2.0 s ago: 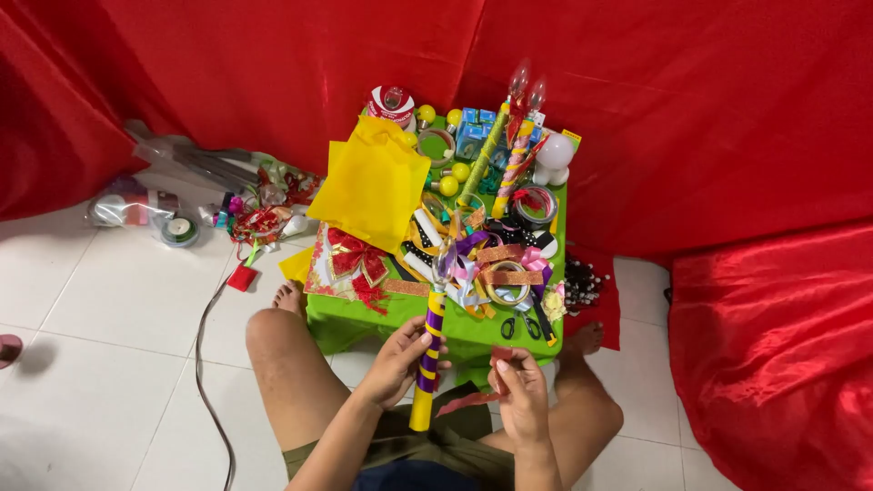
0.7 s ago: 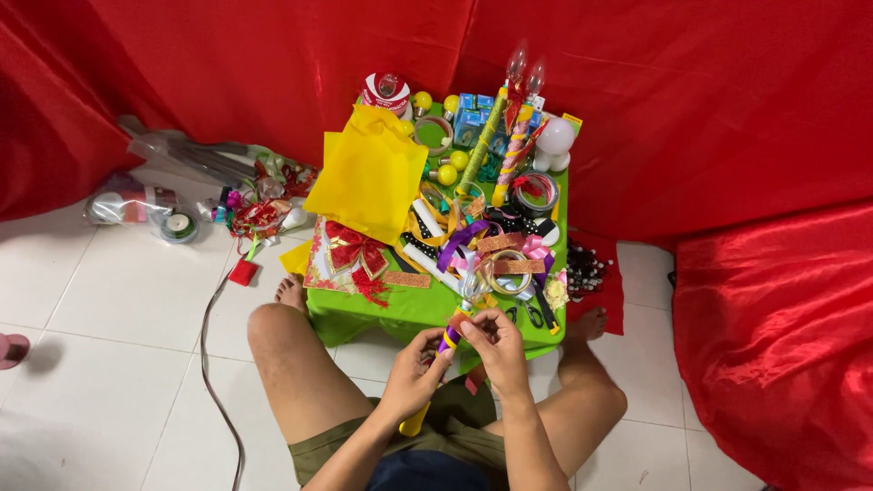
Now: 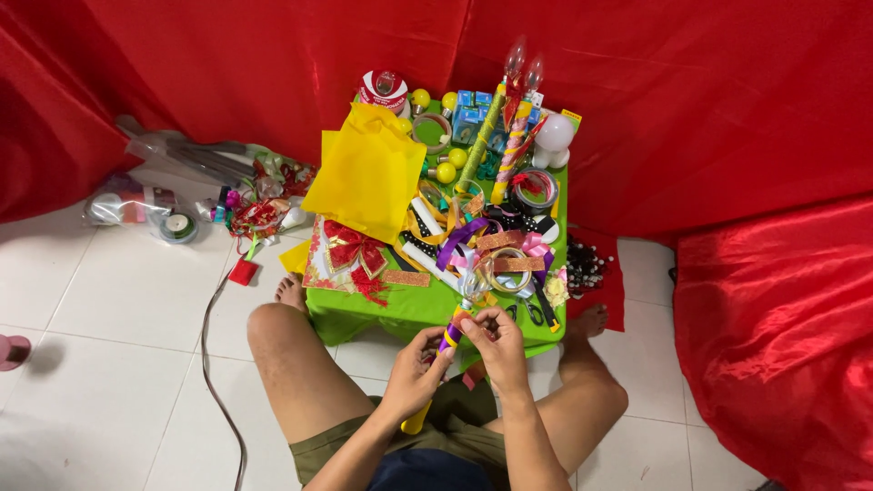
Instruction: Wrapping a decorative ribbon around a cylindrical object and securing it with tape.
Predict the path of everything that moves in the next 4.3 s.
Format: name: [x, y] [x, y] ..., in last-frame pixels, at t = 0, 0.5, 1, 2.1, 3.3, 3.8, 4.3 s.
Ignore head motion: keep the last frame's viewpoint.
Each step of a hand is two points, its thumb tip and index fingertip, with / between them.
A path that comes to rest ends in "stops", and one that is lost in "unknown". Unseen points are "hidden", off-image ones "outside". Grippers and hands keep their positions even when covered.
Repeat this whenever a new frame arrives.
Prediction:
yellow and purple candle tube with bulb: [447, 345] [447, 345] [447, 346] [453, 350] [425, 334] [435, 336] [428, 333]
copper-red glitter ribbon: [473, 371] [472, 369] [465, 361] [464, 365] [437, 320] [426, 300] [414, 310]
left hand: [454, 350]/[452, 333] [453, 351]/[453, 333] [455, 352]/[450, 331] [451, 348]/[456, 316] [427, 322]/[413, 286] [425, 319]/[413, 282] [403, 311]/[404, 303]
right hand: [465, 322]/[474, 326] [463, 320]/[472, 323] [464, 320]/[473, 303] [461, 326]/[471, 323] [443, 374]/[438, 360] [446, 394]/[428, 386] [460, 388]/[463, 375]

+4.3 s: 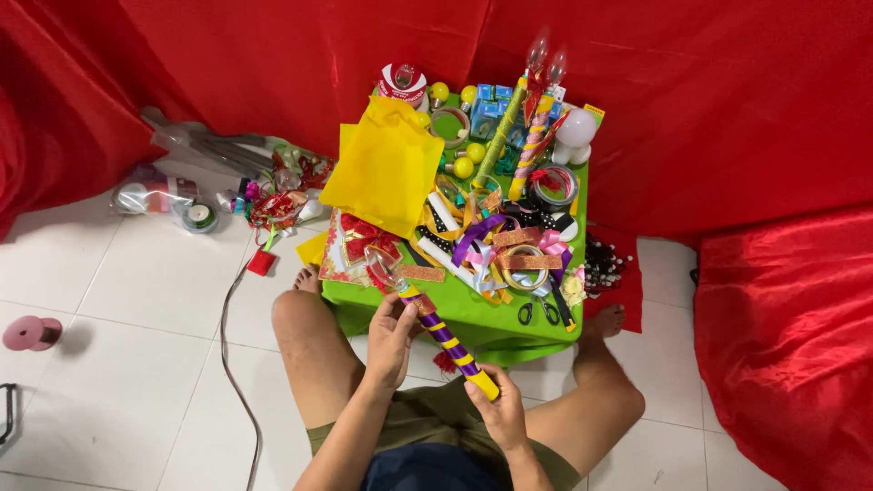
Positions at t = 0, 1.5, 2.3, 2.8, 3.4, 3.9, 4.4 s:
left hand: [414, 307]/[415, 298] [414, 317]/[404, 285] [419, 321]/[416, 294] [421, 323]/[419, 298] [421, 323]/[421, 303] [424, 324]/[419, 300] [429, 322]/[424, 294]
right hand: [469, 384]/[472, 372] [479, 380]/[471, 364] [487, 372]/[473, 363] [492, 371]/[475, 363] [484, 374]/[475, 362] [481, 379]/[475, 361] [493, 375]/[477, 356]

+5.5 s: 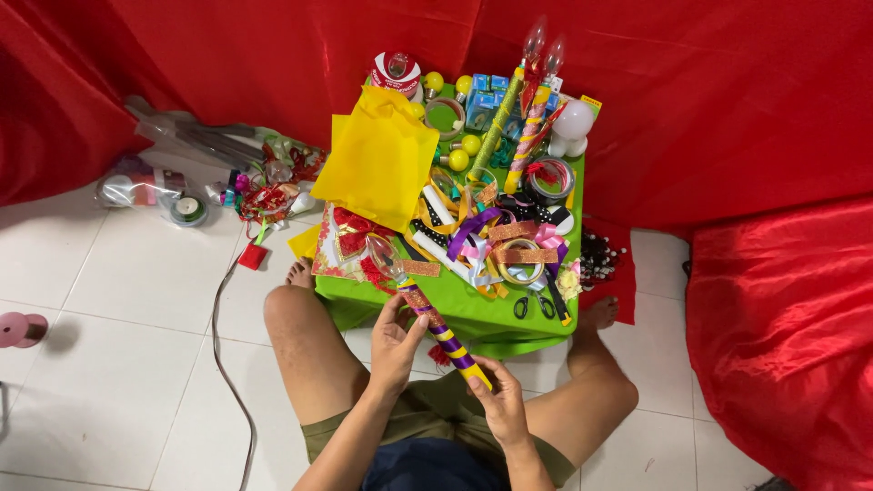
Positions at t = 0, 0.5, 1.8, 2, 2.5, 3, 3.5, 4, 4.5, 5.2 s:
yellow and purple candle tube with bulb: [434, 322] [430, 324] [424, 326] [424, 327] [425, 326] [423, 326] [421, 322] stops

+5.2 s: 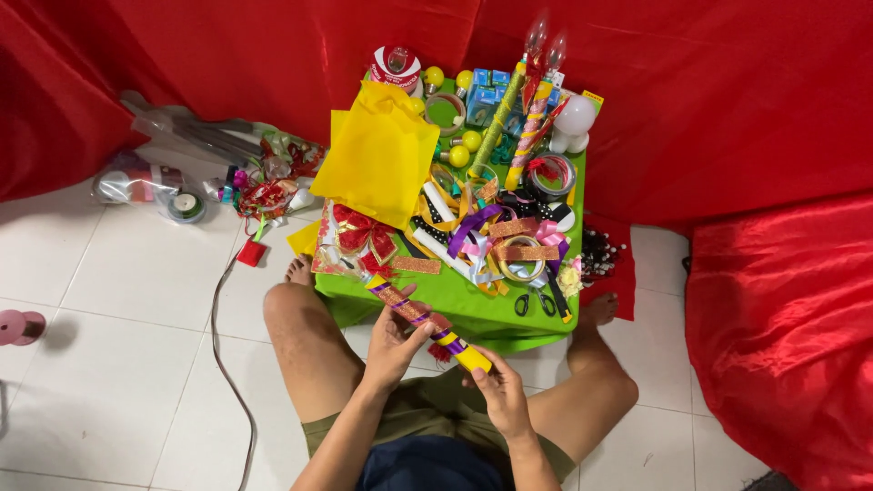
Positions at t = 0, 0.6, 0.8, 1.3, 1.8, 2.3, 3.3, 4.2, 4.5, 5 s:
copper-red glitter ribbon: [413, 312] [413, 313] [415, 314] [418, 316] [420, 316] [421, 319] [427, 323] [434, 325] [430, 324] [442, 331]
left hand: [431, 323]/[414, 287] [429, 321]/[420, 291] [431, 322]/[419, 290] [435, 325]/[421, 287] [443, 330]/[431, 295] [441, 334]/[434, 297] [450, 339]/[437, 300] [431, 323]/[440, 325] [429, 321]/[439, 321] [440, 331]/[451, 326]
right hand: [475, 370]/[469, 347] [471, 372]/[474, 345] [471, 373]/[475, 346] [487, 363]/[475, 344] [475, 371]/[477, 347] [483, 364]/[473, 349] [482, 366]/[475, 340] [486, 340]/[481, 339] [456, 373]/[458, 371] [495, 333]/[491, 330]

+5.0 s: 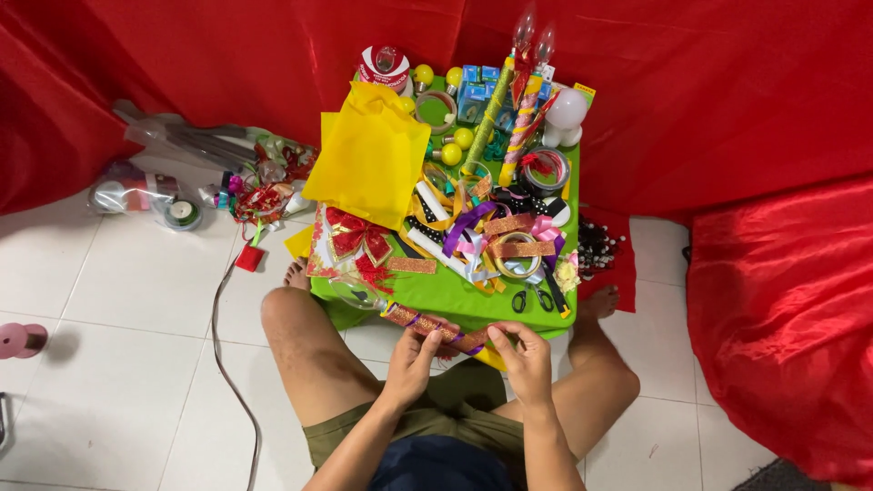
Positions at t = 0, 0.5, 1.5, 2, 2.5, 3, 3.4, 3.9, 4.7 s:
yellow and purple candle tube with bulb: [428, 326] [422, 322] [427, 331] [429, 332] [441, 310] [435, 311] [413, 311] stops
copper-red glitter ribbon: [439, 331] [427, 324] [438, 336] [439, 338] [447, 314] [439, 316] [419, 315] [411, 314] [411, 317]
left hand: [437, 331]/[448, 326] [428, 325]/[437, 320] [437, 338]/[454, 334] [443, 341]/[458, 335] [463, 346]/[456, 320] [470, 336]/[457, 321] [444, 330]/[434, 310] [443, 330]/[429, 303] [443, 332]/[427, 301]
right hand: [492, 331]/[489, 328] [476, 359]/[476, 360] [486, 335]/[484, 338] [475, 337]/[478, 343] [490, 332]/[491, 329] [478, 335]/[481, 330] [489, 343]/[464, 339] [469, 358]/[464, 337] [464, 360]/[462, 344]

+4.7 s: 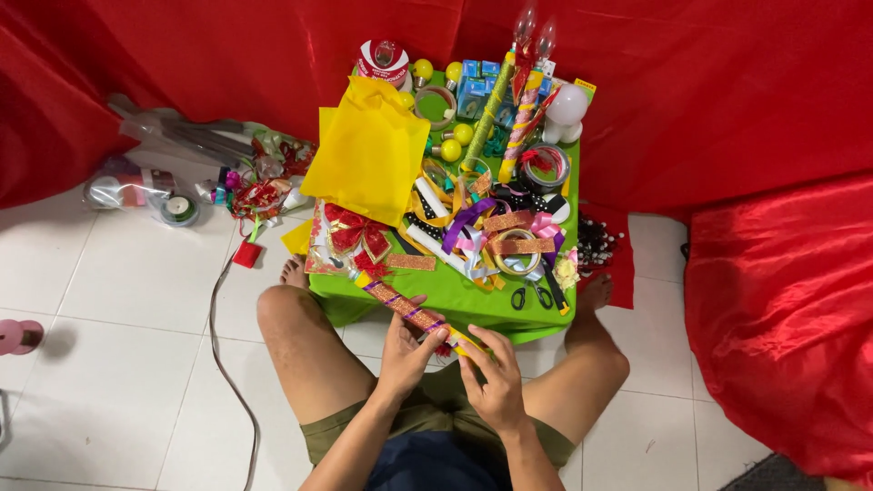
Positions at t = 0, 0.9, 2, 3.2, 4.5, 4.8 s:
yellow and purple candle tube with bulb: [408, 311] [409, 313] [409, 315] [406, 312] [447, 278] [439, 289]
copper-red glitter ribbon: [411, 314] [411, 315] [411, 316] [410, 314] [450, 286] [442, 295]
left hand: [442, 329]/[426, 297] [448, 331]/[428, 304] [448, 325]/[432, 315] [445, 329]/[428, 304] [456, 328]/[460, 309] [458, 332]/[458, 322]
right hand: [463, 357]/[461, 341] [462, 355]/[459, 333] [462, 350]/[456, 335] [448, 364]/[462, 332] [469, 329]/[469, 323] [463, 335]/[460, 330]

